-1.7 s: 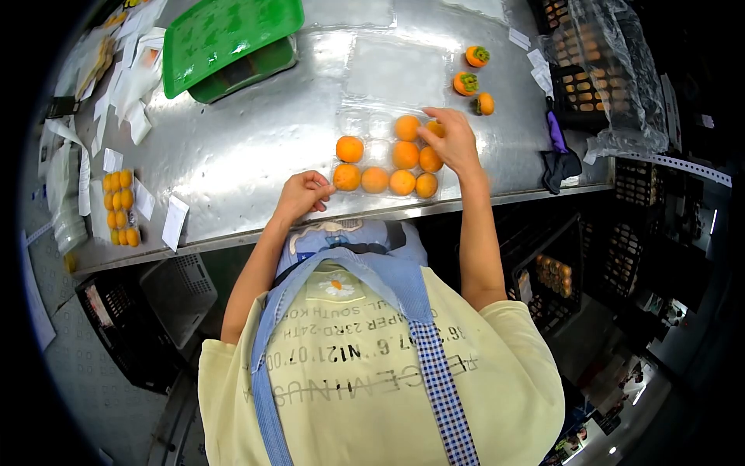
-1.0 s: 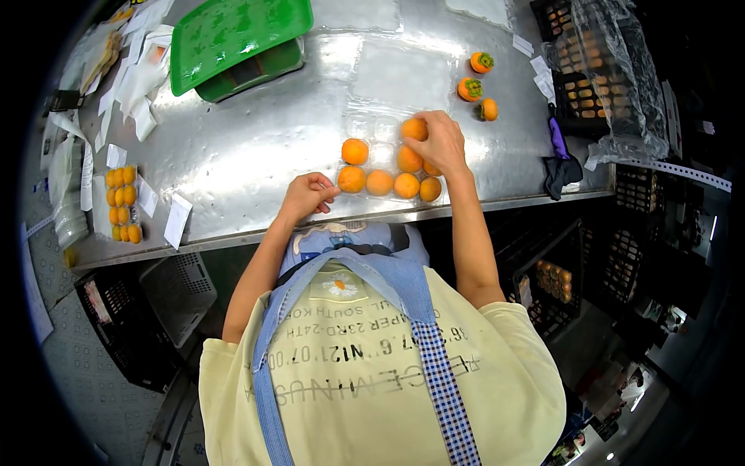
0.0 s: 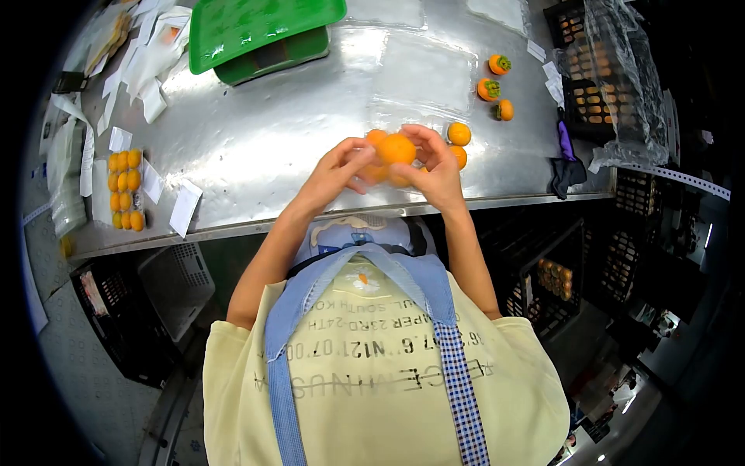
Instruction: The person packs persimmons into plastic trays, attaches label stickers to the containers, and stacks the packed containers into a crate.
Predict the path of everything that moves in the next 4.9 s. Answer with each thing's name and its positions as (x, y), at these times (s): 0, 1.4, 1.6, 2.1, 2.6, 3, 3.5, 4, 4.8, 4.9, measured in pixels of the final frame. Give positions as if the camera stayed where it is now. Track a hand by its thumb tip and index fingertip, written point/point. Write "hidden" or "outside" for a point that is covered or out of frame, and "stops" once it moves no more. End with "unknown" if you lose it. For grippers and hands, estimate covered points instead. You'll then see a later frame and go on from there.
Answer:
orange persimmon: (396, 150) (371, 167) (378, 168) (378, 154) stops
left hand: (370, 152)/(374, 150) (352, 156)/(373, 164) (360, 156)/(379, 164) (361, 143)/(381, 150) stops
right hand: (394, 165)/(405, 130) (644, 395)/(634, 408) (658, 368)/(649, 378) (668, 336)/(665, 340) (670, 331)/(664, 338) (666, 342)/(660, 347) (664, 341)/(658, 344) (664, 335)/(658, 344) (664, 313)/(655, 332) (639, 273)/(637, 293)

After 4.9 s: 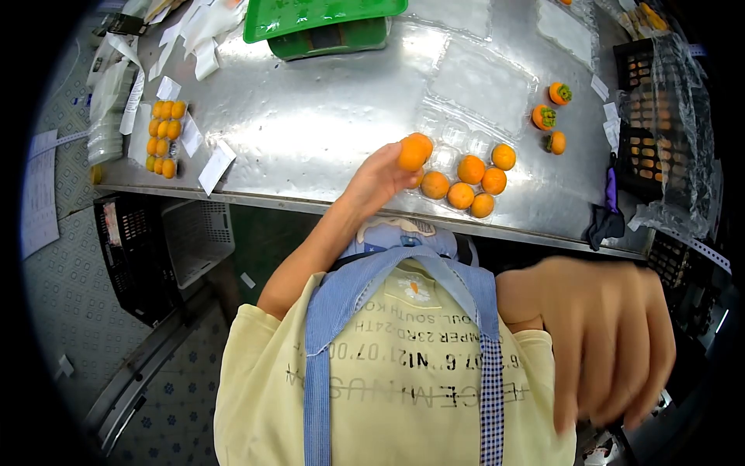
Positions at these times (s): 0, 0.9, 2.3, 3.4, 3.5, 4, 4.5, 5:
orange persimmon: (411, 155) (421, 171) (482, 143) (477, 146) stops
orange persimmon: (421, 144) (421, 144) (421, 144) (421, 144) (421, 144) (421, 144) (410, 156) (410, 164)
left hand: (396, 142)/(415, 145) (410, 152)/(425, 153) (395, 161)/(393, 149) (393, 171)/(393, 168) (393, 171)/(393, 169) (392, 171)/(393, 167) (391, 172)/(391, 165) (402, 144)/(422, 155)
right hand: (642, 376)/(630, 398) (419, 192)/(427, 153) (482, 155)/(493, 134) (477, 165)/(488, 143) (475, 175)/(485, 152) (412, 165)/(420, 137) (410, 166)/(420, 141) (410, 187)/(422, 140)

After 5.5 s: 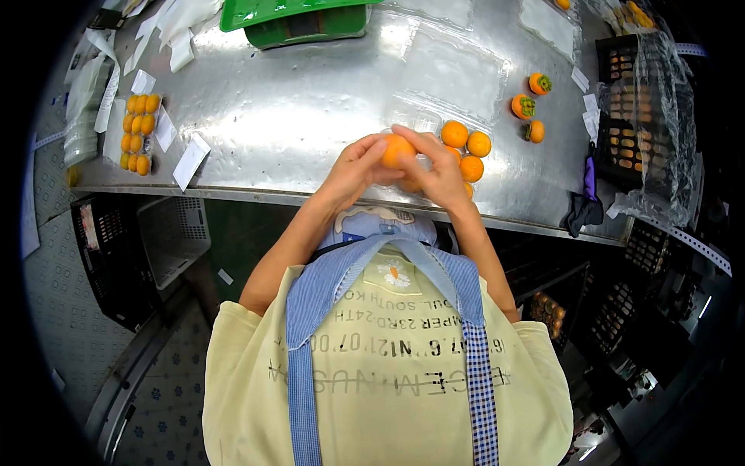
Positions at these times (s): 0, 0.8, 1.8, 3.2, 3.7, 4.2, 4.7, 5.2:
orange persimmon: (397, 151) (488, 127) hidden hidden hidden hidden hidden hidden
orange persimmon: (384, 169) (384, 169) (386, 171) (718, 145) hidden hidden hidden hidden
orange persimmon: (410, 183) (410, 183) (410, 183) (410, 183) (412, 179) (444, 162) (407, 162) (385, 172)
left hand: (384, 143)/(399, 140) (405, 165)/(403, 130) (357, 145)/(358, 136) (398, 156)/(401, 151) (379, 151)/(382, 147) (384, 155)/(388, 150) (364, 148)/(367, 143) (369, 161)/(371, 157)
right hand: (403, 153)/(402, 127) (499, 133)/(493, 118) (391, 186)/(392, 155) (672, 125)/(673, 114) (412, 195)/(425, 166) (449, 175)/(444, 153) (404, 181)/(416, 152) (390, 187)/(388, 162)

